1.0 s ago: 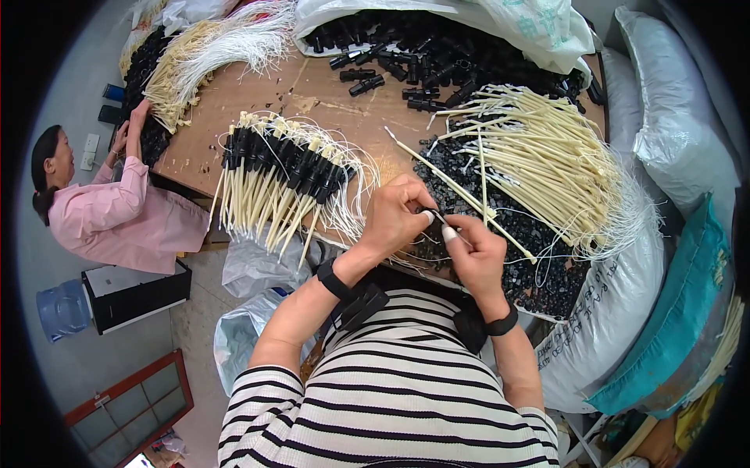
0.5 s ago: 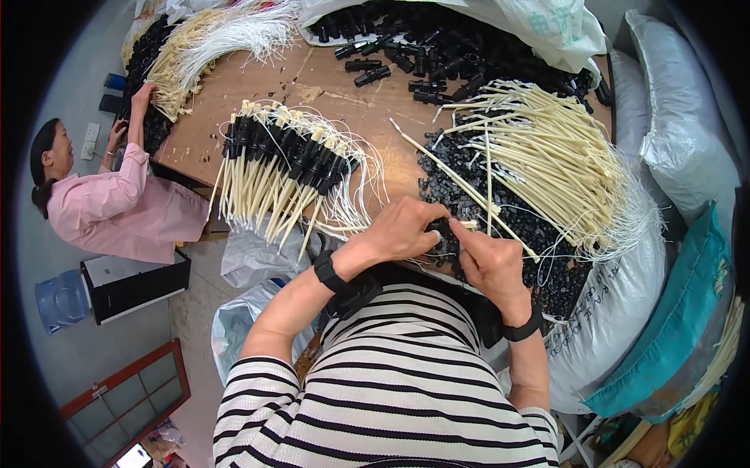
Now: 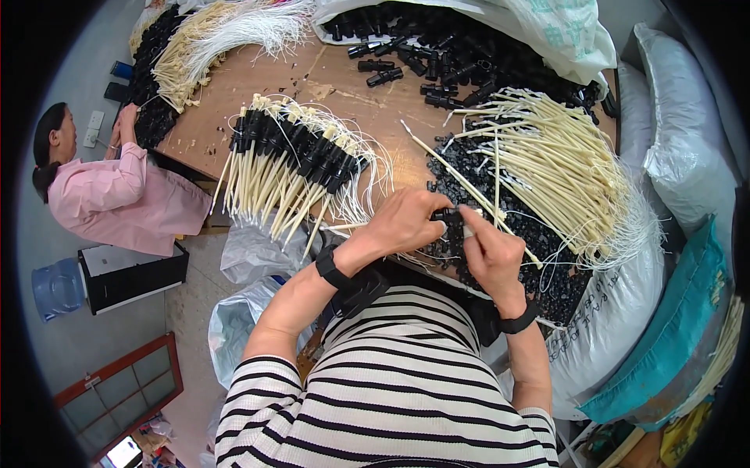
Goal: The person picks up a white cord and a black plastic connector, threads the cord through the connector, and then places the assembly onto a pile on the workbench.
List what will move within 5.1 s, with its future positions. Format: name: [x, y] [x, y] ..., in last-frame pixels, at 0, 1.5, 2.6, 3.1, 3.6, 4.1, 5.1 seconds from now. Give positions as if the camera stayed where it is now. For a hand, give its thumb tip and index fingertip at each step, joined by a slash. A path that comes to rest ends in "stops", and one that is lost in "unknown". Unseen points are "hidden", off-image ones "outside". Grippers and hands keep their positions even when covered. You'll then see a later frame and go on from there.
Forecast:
cream rod with white cord: [404, 225] [332, 198] stops
black plastic connector: [442, 218] [346, 177] stops
cream rod with white cord: [497, 175] [490, 180] [454, 184] [444, 207] [445, 218] [444, 229] hidden
black plastic connector: [441, 102] [435, 136] [435, 194] [435, 211] [434, 215] [431, 228] hidden
left hand: [438, 225]/[447, 213] [429, 146]/[437, 122] [443, 211]/[446, 202] [420, 211]/[439, 196] [434, 218]/[448, 201] [424, 221]/[435, 219] [441, 198]/[452, 185]
right hand: [465, 234]/[459, 209] [504, 218]/[501, 202] [451, 229]/[458, 217] [458, 218]/[457, 209] [454, 222]/[452, 211] [449, 230]/[443, 215] [470, 219]/[465, 221]

